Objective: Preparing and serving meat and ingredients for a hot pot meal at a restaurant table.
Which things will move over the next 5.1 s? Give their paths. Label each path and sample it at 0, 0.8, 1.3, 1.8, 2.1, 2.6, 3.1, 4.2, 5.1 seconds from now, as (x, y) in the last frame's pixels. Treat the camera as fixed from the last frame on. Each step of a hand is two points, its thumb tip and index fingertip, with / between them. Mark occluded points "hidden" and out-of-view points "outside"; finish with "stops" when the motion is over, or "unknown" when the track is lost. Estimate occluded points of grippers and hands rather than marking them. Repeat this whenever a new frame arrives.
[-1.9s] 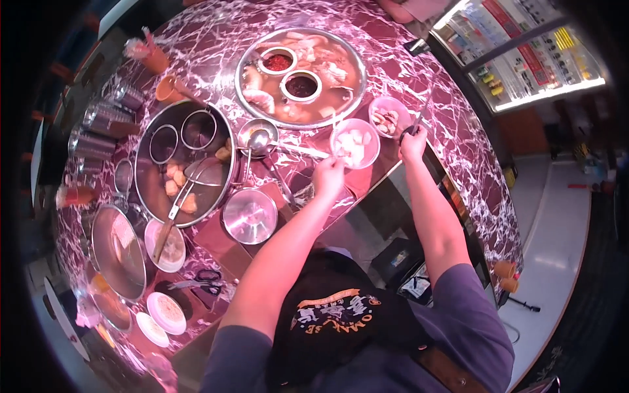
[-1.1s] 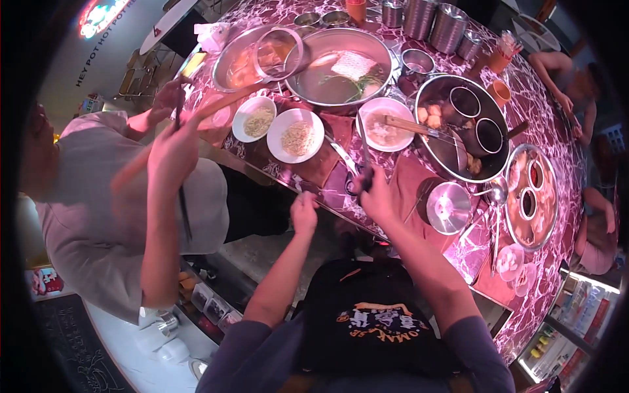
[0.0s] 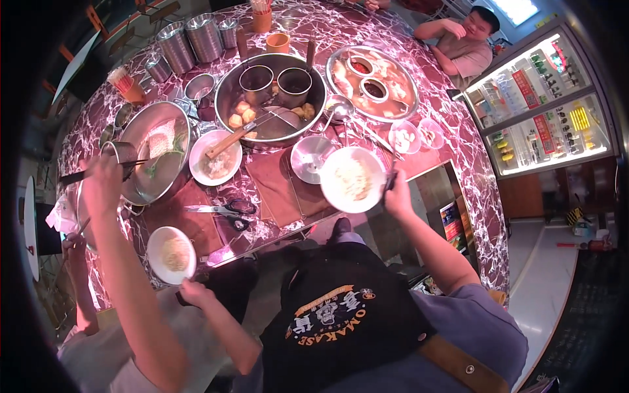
black-handled kitchen scissors: (391, 177) (331, 169) (285, 161) (413, 170) (424, 169) (396, 183) (268, 346) (145, 369) (99, 303)
two-pronged metal fork: hidden (288, 272) (281, 273) (296, 185) (299, 201) (322, 296) (266, 374) (130, 359) (93, 293)
white bowl of noodles: (353, 180) (369, 146) stops
white bowl of noodles: (172, 255) (320, 241) (312, 247) (324, 167) (323, 161) stops
empty steel bowl: (313, 158) (314, 160) (271, 180) stops
left hand: (185, 277)/(188, 277) (315, 271)/(310, 266) (307, 277)/(301, 270) (307, 194)/(306, 188) (314, 209)/(317, 214) (333, 310)/(333, 309) (281, 370)/(284, 365) (139, 363)/(142, 362) (101, 300)/(102, 303)
right hand: (384, 187)/(390, 172) (333, 178)/(337, 163) (296, 177)/(294, 162) (407, 187)/(413, 175) (418, 182)/(427, 173) (400, 198)/(399, 184) (289, 345)/(272, 341) (122, 322)/(122, 319) (98, 296)/(100, 297)

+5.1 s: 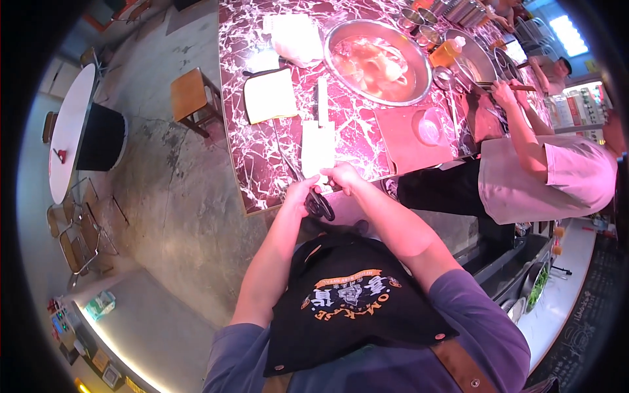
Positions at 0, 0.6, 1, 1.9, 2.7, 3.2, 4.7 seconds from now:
black-handled kitchen scissors: (303, 187) (314, 218) (410, 230) (508, 238) (540, 190) (558, 175) (544, 169)
two-pronged metal fork: (293, 169) hidden hidden (516, 235) hidden hidden (544, 159)
white paper receipts: (317, 150) (311, 170) (340, 230) (513, 252) (544, 196) (565, 181) (553, 177)
bamboo cup: hidden hidden hidden (559, 232) (559, 232) (559, 232) (568, 173)
left hand: (317, 179)/(317, 184) (310, 200)/(310, 200) (348, 249)/(342, 247) (507, 247)/(505, 247) (540, 196)/(539, 197) (560, 178)/(559, 178) (546, 168)/(544, 171)
right hand: (321, 169)/(322, 172) (314, 112)/(332, 110) (388, 247)/(392, 247) (514, 258)/(513, 252) (544, 197)/(542, 192) (564, 184)/(564, 181) (561, 173)/(566, 170)

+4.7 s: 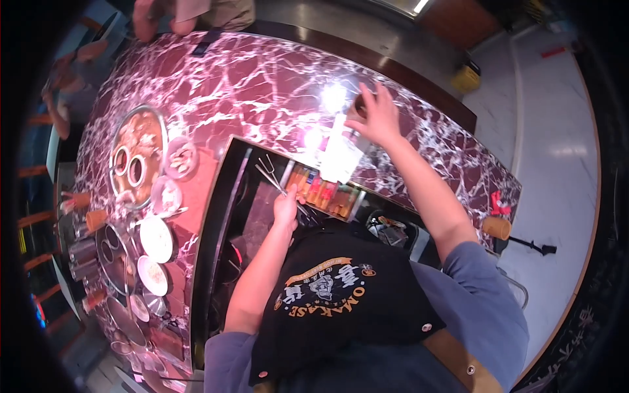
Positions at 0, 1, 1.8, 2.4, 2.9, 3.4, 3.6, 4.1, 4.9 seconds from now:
black-handled kitchen scissors: (291, 198) (163, 145) (150, 111) (141, 102) (133, 110) (162, 122) (163, 120) (151, 117) (158, 119)
two-pronged metal fork: (272, 178) (162, 260) (144, 194) (139, 147) (133, 157) (141, 161) (143, 159) (147, 155) (149, 161)
bamboo cup: (362, 110) hidden (299, 111) stops
large chunk of cooked meat: hidden (134, 153) (147, 140) (130, 137) (120, 143) (134, 148) (136, 148) (134, 146) (138, 143)
left hand: (296, 184)/(301, 190) (175, 272)/(173, 266) (143, 155)/(147, 153) (140, 154)/(142, 151) (134, 170)/(136, 165) (145, 173)/(143, 169) (148, 172)/(145, 168) (154, 168)/(153, 165) (153, 178)/(153, 173)
right hand: (353, 122)/(363, 88) (177, 150)/(173, 132) (160, 105)/(156, 101) (155, 91)/(143, 92) (148, 97)/(133, 100) (180, 117)/(166, 112) (181, 113)/(169, 106) (162, 118)/(156, 100) (168, 115)/(163, 106)

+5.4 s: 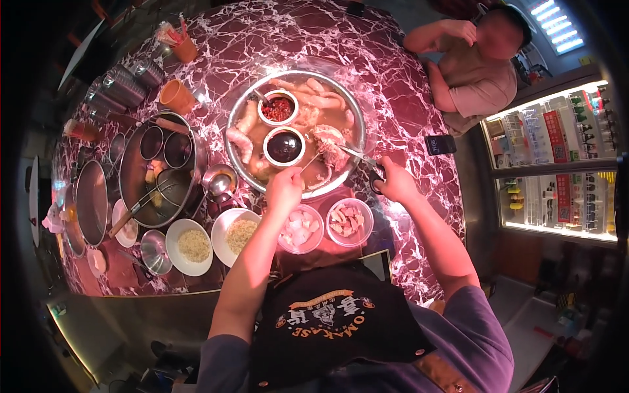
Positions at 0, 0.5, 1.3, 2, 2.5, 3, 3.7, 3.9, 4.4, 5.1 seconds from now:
black-handled kitchen scissors: (365, 160) (365, 161) (356, 151) (376, 154) (352, 155) (369, 153) (376, 150) (350, 146) stops
two-pronged metal fork: (311, 161) (319, 158) (323, 159) (318, 156) (321, 160) (315, 153) (318, 158) stops
left hand: (297, 174)/(299, 170) (309, 168)/(311, 163) (314, 170)/(316, 165) (309, 167)/(311, 162) (313, 171)/(316, 166) (309, 168)/(312, 162) (309, 168)/(312, 163) (313, 170)/(316, 165) (319, 170)/(321, 165) (316, 167)/(318, 161)
right hand: (378, 183)/(382, 163) (378, 186)/(384, 166) (365, 175)/(374, 153) (394, 177)/(393, 158) (358, 171)/(366, 149) (389, 174)/(386, 155) (390, 172)/(391, 151) (362, 168)/(366, 143) stops

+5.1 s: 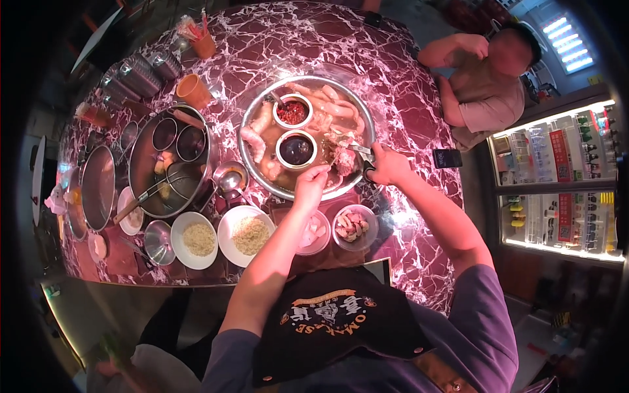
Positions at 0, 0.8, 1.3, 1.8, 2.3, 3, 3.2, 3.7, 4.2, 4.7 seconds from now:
black-handled kitchen scissors: (364, 153) (284, 253) (257, 278) (261, 283) (249, 287) (250, 275) stops
two-pronged metal fork: (333, 162) (243, 218) (229, 265) (229, 264) (220, 264) (226, 263) (225, 262) (232, 259) (231, 259) (239, 258)
small cut piece of meat: hidden (254, 185) (236, 241) (236, 239) (230, 238) (234, 238) (235, 237) (239, 237) stops
left hand: (326, 172)/(328, 166) (236, 240)/(244, 232) (227, 284)/(232, 277) (226, 282)/(231, 275) (216, 282)/(222, 276) (218, 280)/(224, 274) (217, 280)/(223, 274) (225, 277)/(231, 271) (225, 278)/(231, 272) (232, 275)/(238, 270)
right hand: (372, 171)/(378, 150) (295, 266)/(284, 257) (263, 288)/(261, 290) (261, 300)/(262, 293) (260, 293)/(249, 299) (252, 287)/(251, 283) (251, 286)/(253, 281) (252, 285)/(249, 284) (255, 280)/(254, 277) (252, 285)/(251, 281)

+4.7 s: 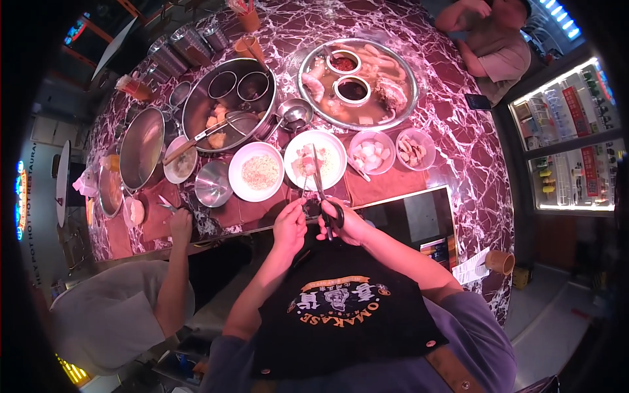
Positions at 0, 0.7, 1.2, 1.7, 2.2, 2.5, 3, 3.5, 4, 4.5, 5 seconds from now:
black-handled kitchen scissors: (321, 195) (341, 181) (336, 181) (355, 182) (344, 179) (346, 174) (359, 183) (429, 125) (425, 115) (436, 117) (412, 111)
two-pronged metal fork: (305, 186) (304, 191) (308, 188) (304, 188) (313, 188) (315, 191) (279, 196) (324, 153) (375, 101) (380, 101) (382, 103)
left hand: (298, 205)/(303, 199) (294, 212)/(299, 209) (302, 204)/(304, 201) (300, 206)/(303, 203) (312, 205)/(315, 202) (311, 211)/(315, 209) (279, 219)/(281, 213) (312, 175)/(314, 169) (364, 109)/(366, 105) (370, 106)/(369, 105) (373, 111)/(374, 109)
right hand: (324, 201)/(320, 207) (340, 205)/(352, 189) (349, 208)/(353, 182) (373, 216)/(377, 189) (362, 203)/(357, 179) (366, 198)/(359, 174) (376, 205)/(372, 180) (435, 149)/(441, 127) (437, 137)/(436, 115) (443, 138)/(443, 115) (418, 132)/(424, 111)

